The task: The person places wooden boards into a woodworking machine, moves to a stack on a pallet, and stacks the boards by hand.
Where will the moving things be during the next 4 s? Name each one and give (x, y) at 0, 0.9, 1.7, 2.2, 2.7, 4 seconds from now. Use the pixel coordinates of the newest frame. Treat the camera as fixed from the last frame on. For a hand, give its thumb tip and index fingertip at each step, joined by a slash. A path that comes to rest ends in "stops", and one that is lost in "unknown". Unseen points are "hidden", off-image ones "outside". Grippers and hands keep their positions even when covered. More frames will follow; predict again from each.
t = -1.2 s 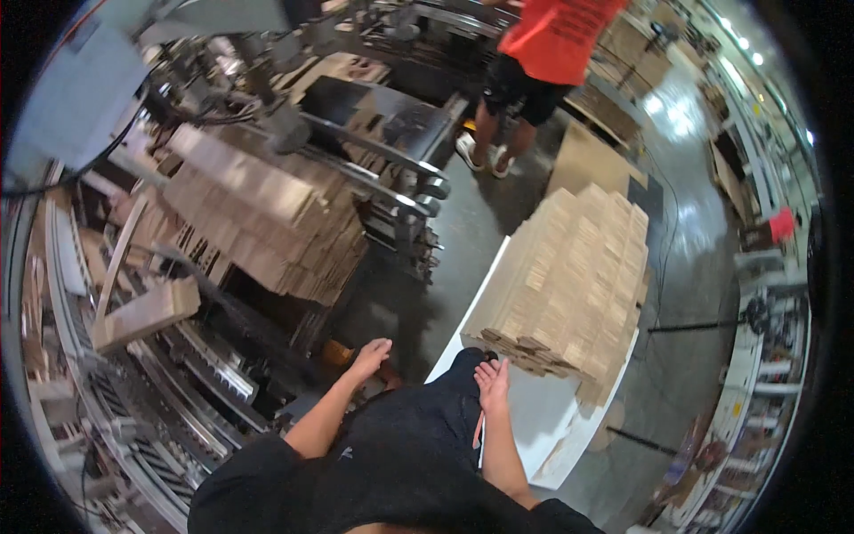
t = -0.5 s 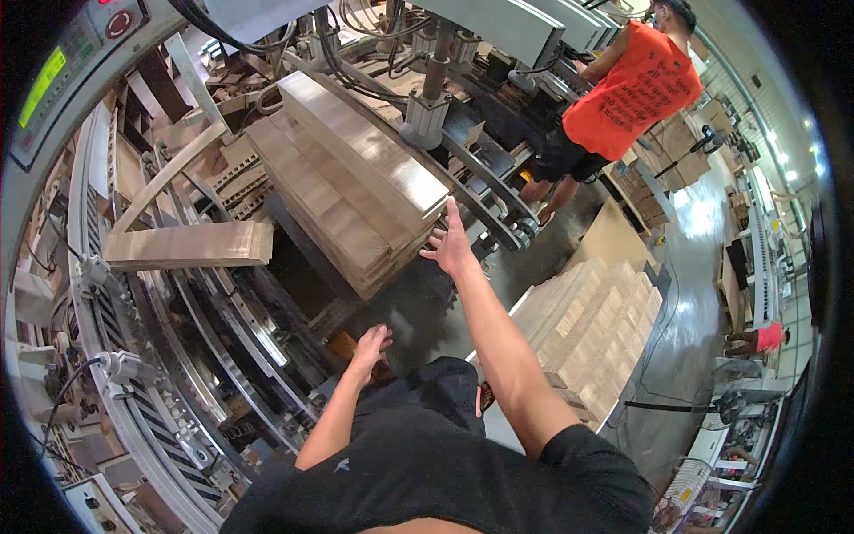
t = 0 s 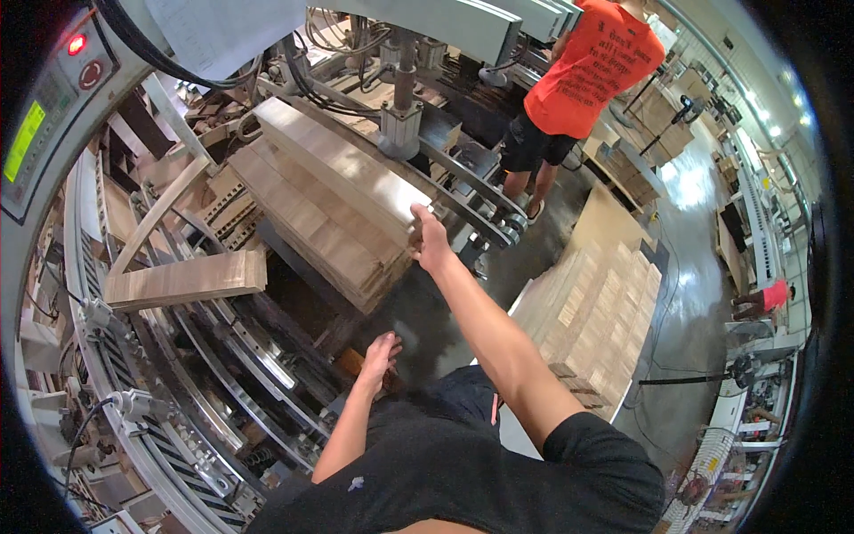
bundle of long wooden boards: (342, 167) (459, 327) (479, 382) (510, 387) (522, 357) (585, 327)
left hand: (391, 333)/(392, 333) (377, 233)/(392, 241) (374, 224)/(381, 224) (379, 324)/(390, 335) (396, 387)/(417, 388) (517, 375)/(532, 392)
right hand: (415, 203)/(416, 217) (540, 403)/(534, 398) (567, 460)/(567, 444) (603, 396)/(602, 383) (595, 295)/(583, 301) (546, 344)/(552, 337)

